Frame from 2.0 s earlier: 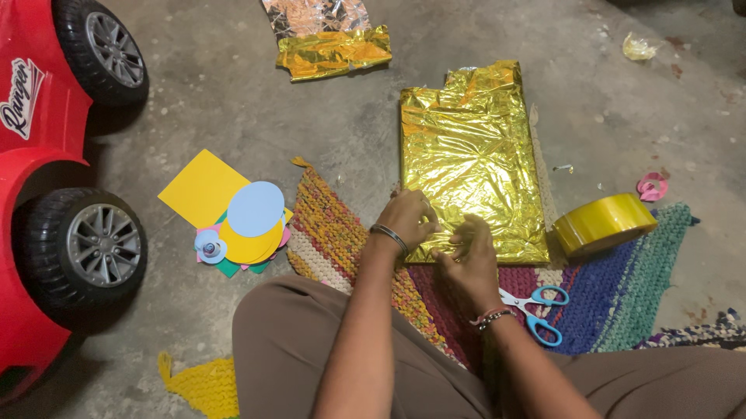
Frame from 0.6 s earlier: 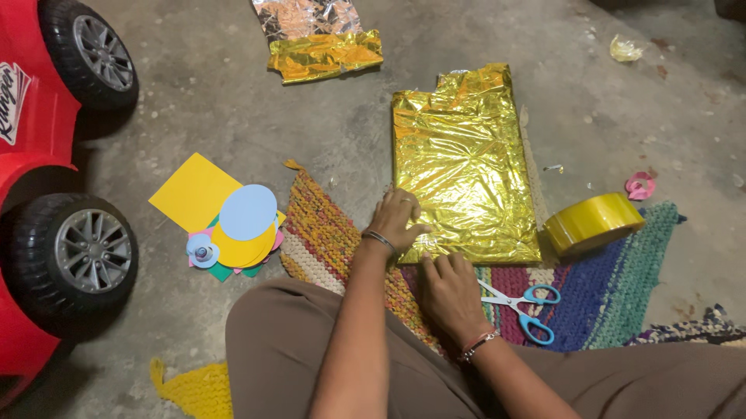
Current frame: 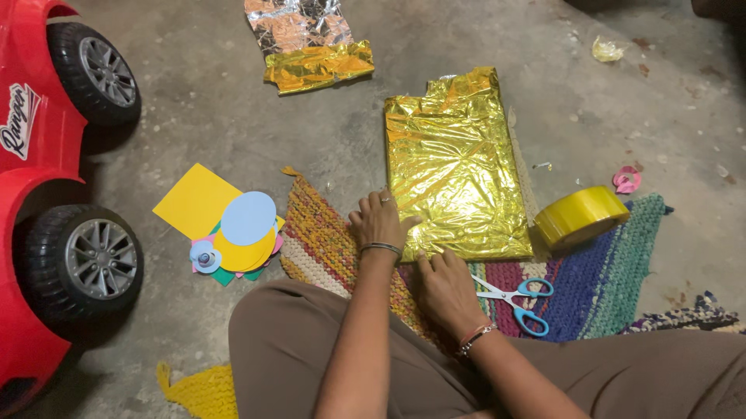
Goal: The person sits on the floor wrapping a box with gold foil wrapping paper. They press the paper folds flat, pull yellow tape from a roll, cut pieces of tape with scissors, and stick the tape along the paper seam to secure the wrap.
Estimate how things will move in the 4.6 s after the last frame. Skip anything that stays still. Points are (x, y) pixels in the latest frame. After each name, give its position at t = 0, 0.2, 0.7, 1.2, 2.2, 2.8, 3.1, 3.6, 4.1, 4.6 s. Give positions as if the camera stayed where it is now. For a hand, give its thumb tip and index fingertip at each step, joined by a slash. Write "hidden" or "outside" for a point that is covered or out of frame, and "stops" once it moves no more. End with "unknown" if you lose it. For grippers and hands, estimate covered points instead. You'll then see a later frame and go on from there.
blue-handled scissors: (511, 298) (511, 298) (511, 298) (511, 298) (511, 298) (511, 298) (511, 298) (510, 302) (533, 308) (610, 280)
left hand: (424, 218)/(384, 190) (428, 244)/(390, 203) (439, 240)/(395, 201) (423, 210)/(392, 197) (501, 236)/(512, 215) (509, 225)/(517, 225) (502, 223)/(508, 223) (498, 223)/(497, 229) stops
right hand: (428, 278)/(422, 251) (428, 279)/(422, 250) (422, 280)/(421, 248) (451, 275)/(440, 239) (569, 244)/(573, 214) (570, 242)/(573, 213) (569, 242)/(573, 214) (521, 308)/(527, 293) (552, 315)/(551, 297) (605, 284)/(606, 328)

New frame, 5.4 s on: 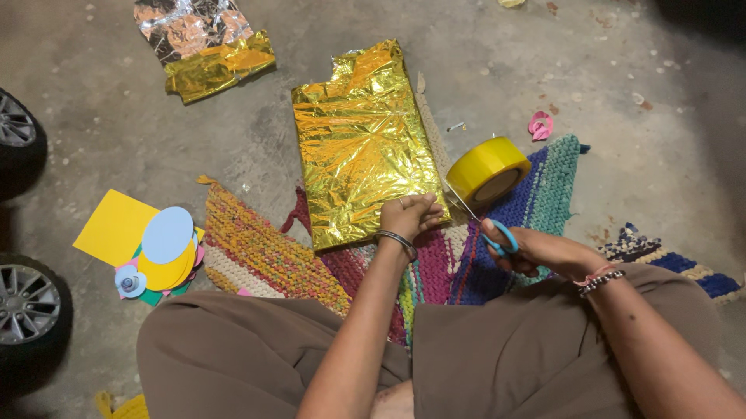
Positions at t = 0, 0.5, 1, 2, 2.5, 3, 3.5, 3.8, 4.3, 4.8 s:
right hand: (487, 223)/(503, 262) (483, 220)/(496, 259) (478, 222)/(491, 257) (480, 220)/(493, 258) (479, 220)/(496, 256) (476, 222)/(500, 257) (479, 218)/(492, 258) (487, 215)/(493, 257) (482, 214)/(488, 254) (478, 215)/(488, 253)

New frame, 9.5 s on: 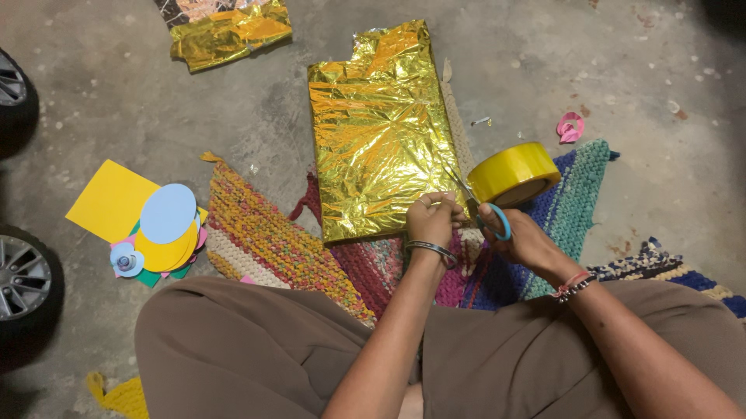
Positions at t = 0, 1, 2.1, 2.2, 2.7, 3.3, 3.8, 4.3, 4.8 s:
blue-handled scissors: (477, 204) (476, 202) (452, 253) (453, 264) stops
clear piece of tape: hidden hidden (359, 184) (359, 193) (416, 194) (404, 204) (463, 188) (431, 201) (425, 204)
left hand: (451, 194)/(450, 197) (453, 195)/(453, 198) (352, 162)/(353, 170) (352, 178)/(352, 184) (392, 192)/(380, 182) (371, 182)/(374, 170) (413, 209)/(397, 209) (409, 203)/(404, 206) (414, 203)/(406, 207)
right hand: (483, 204)/(495, 237) (484, 201)/(501, 234) (469, 274)/(479, 255) (470, 268)/(479, 258) (447, 217)/(445, 195) (424, 216)/(426, 207) (487, 191)/(490, 184) (457, 199)/(462, 189) (444, 206)/(450, 195)

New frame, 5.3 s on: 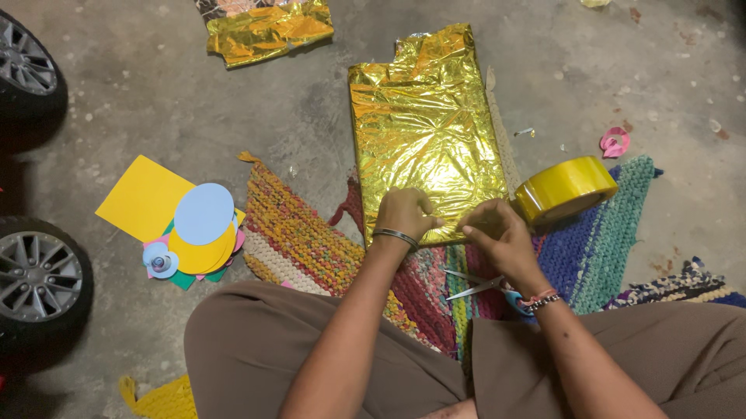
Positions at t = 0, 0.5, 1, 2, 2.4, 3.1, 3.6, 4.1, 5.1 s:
left hand: (443, 224)/(426, 213) (433, 223)/(430, 215) (437, 223)/(430, 215) (432, 217)/(429, 217) (437, 209)/(431, 208) (446, 204)/(436, 204) (442, 203)/(435, 205) (435, 202)/(425, 200) (446, 221)/(408, 192)
right hand: (465, 229)/(473, 217) (451, 229)/(461, 219) (447, 231)/(457, 221) (444, 231)/(458, 211) (444, 231)/(456, 211) (442, 230)/(456, 207) (440, 233)/(459, 193) (441, 236)/(442, 217) (464, 249)/(471, 225)

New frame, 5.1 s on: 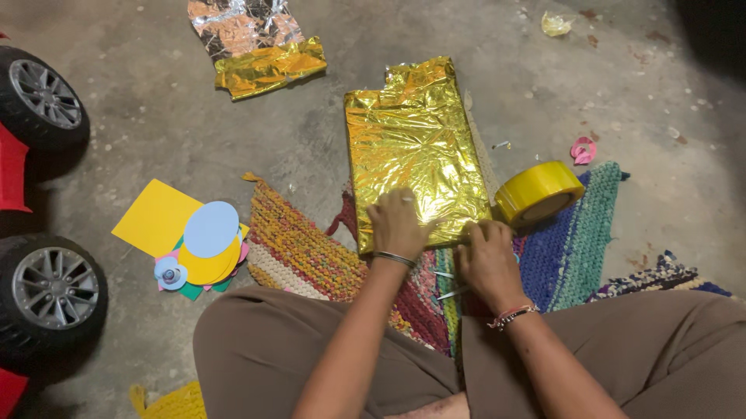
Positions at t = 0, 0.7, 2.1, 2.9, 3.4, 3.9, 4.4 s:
gold foil-wrapped box: (415, 163) (418, 165) (396, 176) (389, 138) (427, 190) (424, 179) (418, 176)
left hand: (442, 223)/(405, 197) (366, 205)/(353, 213) (325, 200)/(311, 182) (287, 216)/(301, 200) (275, 176)/(309, 201) (351, 181)/(349, 189) (361, 179)/(361, 189)
right hand: (459, 249)/(465, 226) (478, 237)/(493, 227) (526, 178)/(509, 171) (476, 157)/(474, 156) (515, 154)/(495, 139) (487, 155)/(479, 154) (485, 208)/(479, 207)

